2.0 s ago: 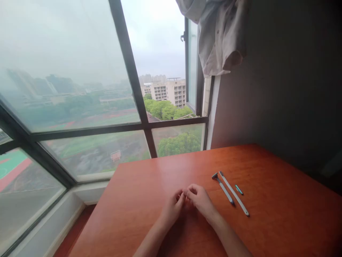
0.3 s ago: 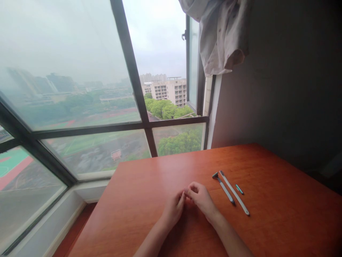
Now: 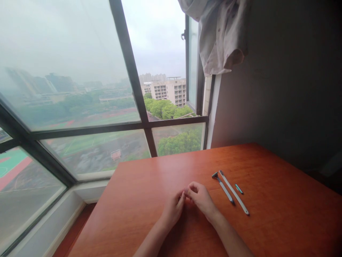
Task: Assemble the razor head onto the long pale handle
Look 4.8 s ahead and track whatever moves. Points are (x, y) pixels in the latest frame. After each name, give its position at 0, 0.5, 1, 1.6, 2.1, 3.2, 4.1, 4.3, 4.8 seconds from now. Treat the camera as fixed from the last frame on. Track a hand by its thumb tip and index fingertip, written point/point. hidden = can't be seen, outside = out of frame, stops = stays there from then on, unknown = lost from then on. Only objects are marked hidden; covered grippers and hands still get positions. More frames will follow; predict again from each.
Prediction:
left hand: (188, 192)/(194, 198) (187, 191)/(192, 201) (188, 191)/(192, 202) (188, 192)/(192, 201) (187, 192)/(191, 200) (188, 192)/(194, 194) (187, 193)/(192, 196) (188, 194)/(191, 191) (189, 196)/(192, 192)
right hand: (184, 188)/(189, 194) (184, 188)/(188, 196) (184, 187)/(187, 196) (184, 187)/(187, 196) (185, 187)/(188, 195) (184, 190)/(187, 193) (189, 186)/(193, 192) (220, 178)/(218, 177) (227, 183)/(219, 182)

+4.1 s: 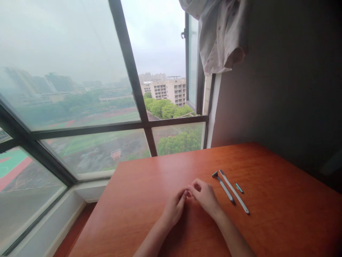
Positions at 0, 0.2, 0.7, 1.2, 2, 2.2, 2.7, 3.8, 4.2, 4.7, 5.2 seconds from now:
dark and silver razor handle: (226, 188) (226, 188) (223, 188) (195, 198) (180, 194) (175, 187) (175, 185) (179, 196) stops
long pale toothbrush: (235, 192) (233, 192) (229, 192) (201, 199) (187, 198) stops
teal razor cartridge: (239, 188) hidden hidden hidden (189, 189) (188, 189) (192, 191) (189, 189) stops
dark and teal razor cartridge: (215, 174) (215, 174) (213, 174) (188, 183) (179, 180) (175, 181) stops
left hand: (188, 193)/(193, 195) (188, 194)/(192, 190) (189, 195)/(192, 191) (192, 201)/(196, 191) (184, 197)/(185, 186) (184, 196)/(185, 189) (182, 194)/(183, 191) (176, 192)/(177, 191) (173, 189)/(173, 195) stops
right hand: (190, 185)/(193, 192) (221, 177)/(219, 176) (228, 183)/(220, 181) (200, 188)/(195, 188) (192, 190)/(187, 188) (191, 192)/(187, 190) (189, 191)/(186, 187) (192, 194)/(188, 187) (199, 182)/(200, 191) (199, 186)/(199, 193) (198, 187)/(199, 194)

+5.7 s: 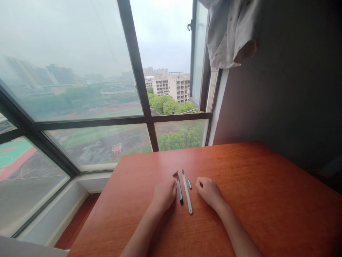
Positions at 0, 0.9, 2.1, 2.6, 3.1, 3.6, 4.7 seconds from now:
dark and silver razor handle: (180, 190) (179, 186) (182, 179) (181, 182) (182, 184) (182, 185) (179, 182)
dark and teal razor cartridge: (175, 174) (176, 173) (188, 167) (189, 175) (191, 179) (191, 180) (222, 185)
left hand: (175, 184)/(175, 190) (181, 186)/(178, 184) (181, 183)/(183, 179) (183, 177)/(184, 190) (184, 177)/(179, 195) (185, 178)/(179, 196) (179, 174)/(177, 190)
right hand: (199, 182)/(200, 189) (198, 182)/(199, 189) (197, 176)/(193, 175) (192, 180)/(189, 178) (193, 186)/(188, 175) (193, 186)/(189, 177) (223, 190)/(219, 182)

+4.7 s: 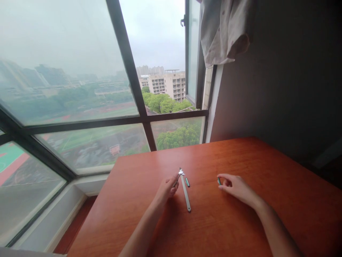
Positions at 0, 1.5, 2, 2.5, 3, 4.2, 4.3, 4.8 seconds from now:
long pale toothbrush: (185, 191) (185, 191) (190, 179) (195, 177) stops
dark and teal razor cartridge: (219, 181) (232, 183) stops
left hand: (177, 173)/(175, 189) (176, 172)/(175, 188) (175, 172)/(175, 185) (176, 173)/(177, 180) (178, 174)/(181, 180) stops
right hand: (220, 186)/(216, 179) (187, 188)/(189, 189) (191, 184)/(188, 173) (198, 177)/(192, 177) (196, 178)/(190, 176) stops

